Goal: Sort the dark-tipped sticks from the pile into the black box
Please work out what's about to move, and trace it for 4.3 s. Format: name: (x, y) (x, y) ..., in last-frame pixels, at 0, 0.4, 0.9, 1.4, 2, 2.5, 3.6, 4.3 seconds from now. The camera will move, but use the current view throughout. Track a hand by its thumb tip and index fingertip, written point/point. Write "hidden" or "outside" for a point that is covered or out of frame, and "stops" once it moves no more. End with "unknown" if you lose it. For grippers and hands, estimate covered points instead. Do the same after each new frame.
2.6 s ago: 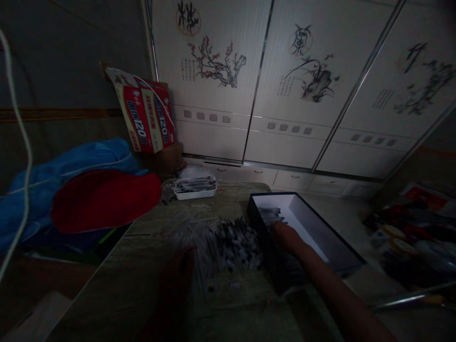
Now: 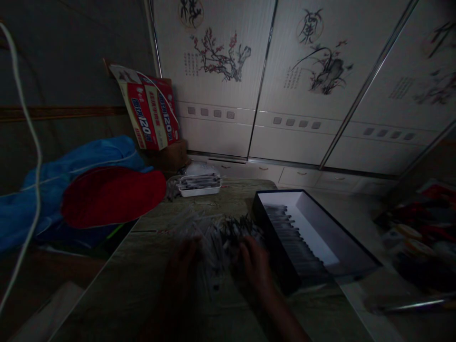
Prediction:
clear dark-tipped stick: hidden (211, 257) (212, 257) (212, 256) (214, 258) (213, 257) (178, 246) hidden
left hand: (197, 241)/(202, 239) (198, 243)/(201, 243) (203, 245)/(203, 247) (202, 244)/(203, 247) (203, 244)/(203, 248) (202, 244)/(203, 247) (168, 237)/(174, 241) (206, 243)/(204, 245)
right hand: (241, 244)/(235, 247) (223, 263)/(220, 284) (225, 265)/(222, 281) (224, 268)/(224, 272) (227, 266)/(223, 279) (224, 270)/(223, 268) (246, 251)/(243, 250) (257, 247)/(255, 244)

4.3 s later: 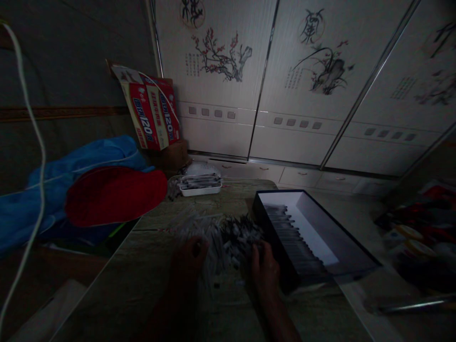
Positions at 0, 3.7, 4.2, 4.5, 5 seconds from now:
right hand: (257, 247)/(255, 244) (255, 256)/(255, 246) (231, 260)/(227, 282) (227, 263)/(223, 285) (229, 266)/(224, 282)

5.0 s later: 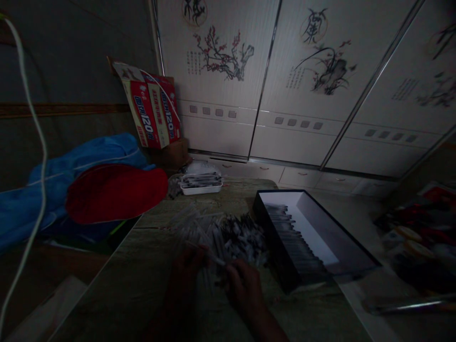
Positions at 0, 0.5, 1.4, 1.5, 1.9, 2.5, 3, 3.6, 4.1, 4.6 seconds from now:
clear dark-tipped stick: (213, 258) (214, 259) (214, 257) (213, 257) (213, 259) (213, 258) (214, 258) (213, 257) (211, 256) (187, 247)
left hand: (205, 247)/(207, 254) (204, 249)/(206, 252) (204, 248)/(206, 251) (204, 249)/(206, 251) (204, 248)/(205, 251) (205, 248)/(206, 251) (205, 248)/(206, 251) (205, 247)/(206, 250) (199, 244)/(202, 251) (174, 241)/(178, 249)
right hand: (230, 264)/(225, 280) (228, 263)/(225, 282) (231, 265)/(228, 280) (231, 265)/(228, 282) (228, 269)/(226, 268) (230, 267)/(225, 281) (228, 268)/(225, 272) (229, 267)/(223, 272) (229, 270)/(227, 273) (246, 254)/(242, 256)

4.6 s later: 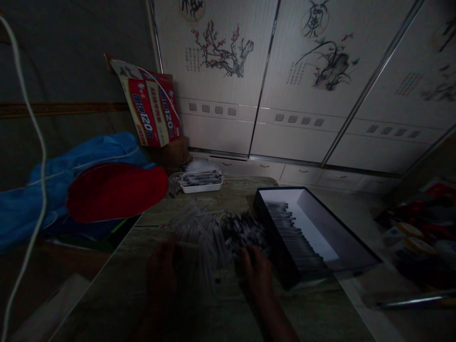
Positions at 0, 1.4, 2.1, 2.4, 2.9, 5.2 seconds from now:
left hand: (174, 240)/(178, 247) (213, 237)/(212, 242) (212, 265)/(216, 265) (212, 265)/(215, 264) (211, 265)/(214, 265) (207, 245)/(209, 240)
right hand: (246, 252)/(242, 253) (258, 249)/(253, 245) unknown

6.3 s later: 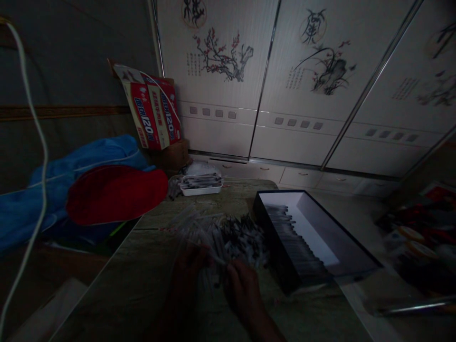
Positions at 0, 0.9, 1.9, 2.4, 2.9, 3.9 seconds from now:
clear dark-tipped stick: (215, 257) (216, 258) (184, 246) hidden hidden hidden
left hand: (208, 247)/(208, 256) (208, 247)/(208, 255) (171, 239)/(180, 245) (192, 243)/(193, 241) (218, 243)/(209, 227) (205, 266)/(208, 252)
right hand: (230, 266)/(226, 282) (228, 269)/(226, 270) (243, 259)/(240, 264) (259, 250)/(262, 245) (256, 254)/(251, 251) (284, 236)/(277, 234)

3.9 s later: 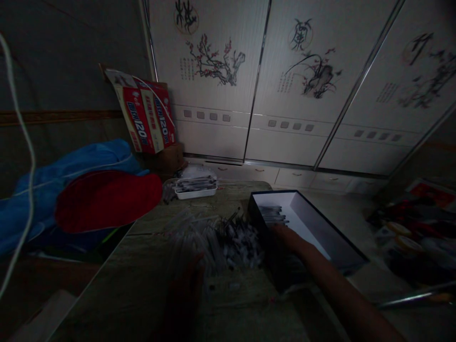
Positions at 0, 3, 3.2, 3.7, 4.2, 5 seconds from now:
clear dark-tipped stick: hidden hidden (202, 255) (207, 261) stops
left hand: (199, 270)/(202, 256) (196, 256)/(198, 247) (199, 255)/(202, 250) (197, 251)/(200, 256) stops
right hand: (277, 236)/(270, 234) (250, 252)/(251, 244) (246, 255)/(242, 255) (223, 269)/(220, 290) (227, 269)/(223, 283) (227, 269)/(224, 278)

